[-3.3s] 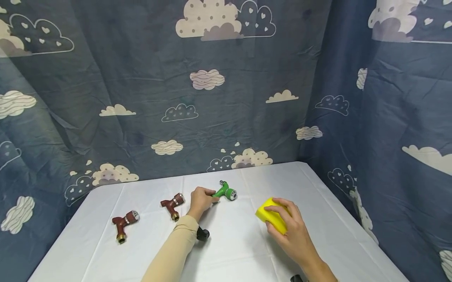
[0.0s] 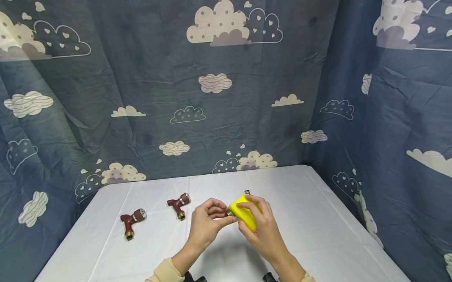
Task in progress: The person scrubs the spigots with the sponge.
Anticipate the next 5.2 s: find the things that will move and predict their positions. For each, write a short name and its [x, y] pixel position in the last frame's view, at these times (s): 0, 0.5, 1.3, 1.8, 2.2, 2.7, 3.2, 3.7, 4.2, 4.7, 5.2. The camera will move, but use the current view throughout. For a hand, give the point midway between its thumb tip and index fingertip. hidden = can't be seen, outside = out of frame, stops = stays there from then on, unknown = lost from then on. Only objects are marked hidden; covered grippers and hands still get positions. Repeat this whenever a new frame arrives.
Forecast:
green spigot: [231, 211] [232, 197] [238, 208] [240, 207] [239, 198] [241, 194] [241, 194] [237, 187] [235, 192] [219, 196] [211, 192]
yellow sponge: [243, 211] [244, 214] [256, 205] [258, 197] [256, 191] [259, 187] [260, 187] [249, 199] [249, 195] [234, 202] [232, 207]
left hand: [238, 211] [228, 201] [227, 208] [227, 208] [226, 201] [229, 198] [230, 196] [227, 192] [237, 205] [234, 205] [226, 200]
right hand: [245, 212] [246, 216] [257, 200] [261, 190] [261, 183] [263, 182] [264, 184] [255, 191] [253, 190] [237, 197] [234, 204]

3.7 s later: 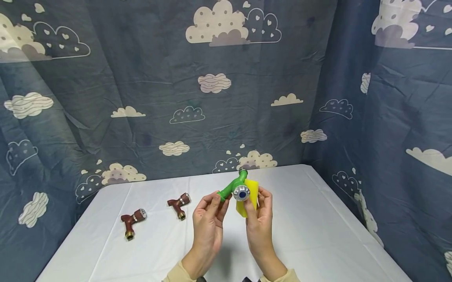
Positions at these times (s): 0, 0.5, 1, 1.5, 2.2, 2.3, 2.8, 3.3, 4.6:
green spigot: [237, 186] [235, 191] [218, 196] [211, 191] [208, 189] [210, 189] [216, 200] [221, 214] [221, 206]
yellow sponge: [249, 198] [248, 194] [234, 201] [232, 206] [234, 214] [235, 215] [231, 214] [239, 203] [240, 204]
left hand: [226, 192] [237, 205] [233, 204] [226, 200] [223, 196] [225, 198] [232, 216] [231, 223] [232, 217]
right hand: [255, 190] [253, 189] [236, 197] [234, 204] [237, 216] [237, 218] [233, 218] [241, 206] [243, 202]

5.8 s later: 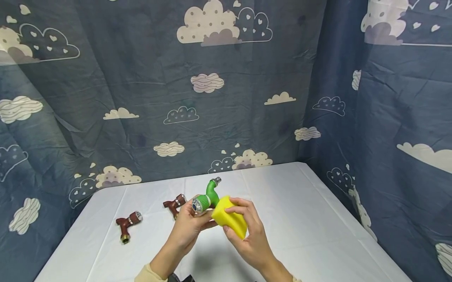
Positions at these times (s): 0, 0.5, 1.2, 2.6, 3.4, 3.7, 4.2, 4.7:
green spigot: [210, 197] [207, 200] [201, 194] [209, 210] [219, 219] [216, 218] [207, 208] [211, 207]
left hand: [223, 204] [216, 203] [207, 194] [210, 197] [221, 205] [220, 204] [209, 197] [209, 199]
right hand: [231, 218] [232, 216] [233, 216] [235, 207] [233, 207] [230, 208] [228, 219] [234, 218]

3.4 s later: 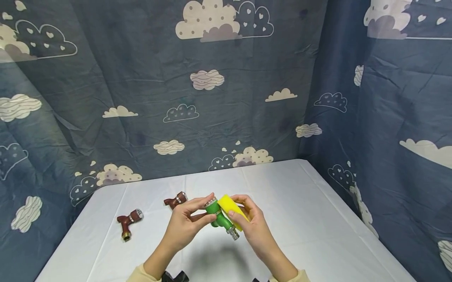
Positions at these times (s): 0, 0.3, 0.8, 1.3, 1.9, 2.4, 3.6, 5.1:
green spigot: [220, 218] [217, 217] [207, 206] [212, 206] [212, 218] [213, 204] [222, 193] [217, 201]
yellow sponge: [233, 211] [231, 211] [228, 214] [234, 212] [236, 218] [238, 212] [227, 207] [269, 182]
left hand: [222, 203] [221, 202] [210, 195] [209, 198] [211, 207] [208, 200] [218, 200] [218, 202]
right hand: [233, 205] [231, 207] [229, 218] [235, 216] [237, 214] [238, 205] [228, 211] [270, 184]

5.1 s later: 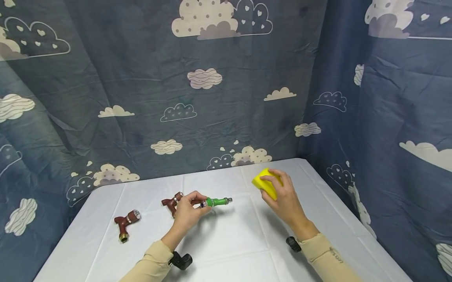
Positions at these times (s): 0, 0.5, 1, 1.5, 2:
green spigot: [215, 202] [220, 208] [220, 210] stops
yellow sponge: [267, 183] [271, 181] [266, 183] [257, 191] [239, 191]
left hand: [216, 203] [222, 211] [222, 216] [220, 219] [219, 220]
right hand: [268, 185] [273, 183] [270, 181] [260, 191] [245, 191]

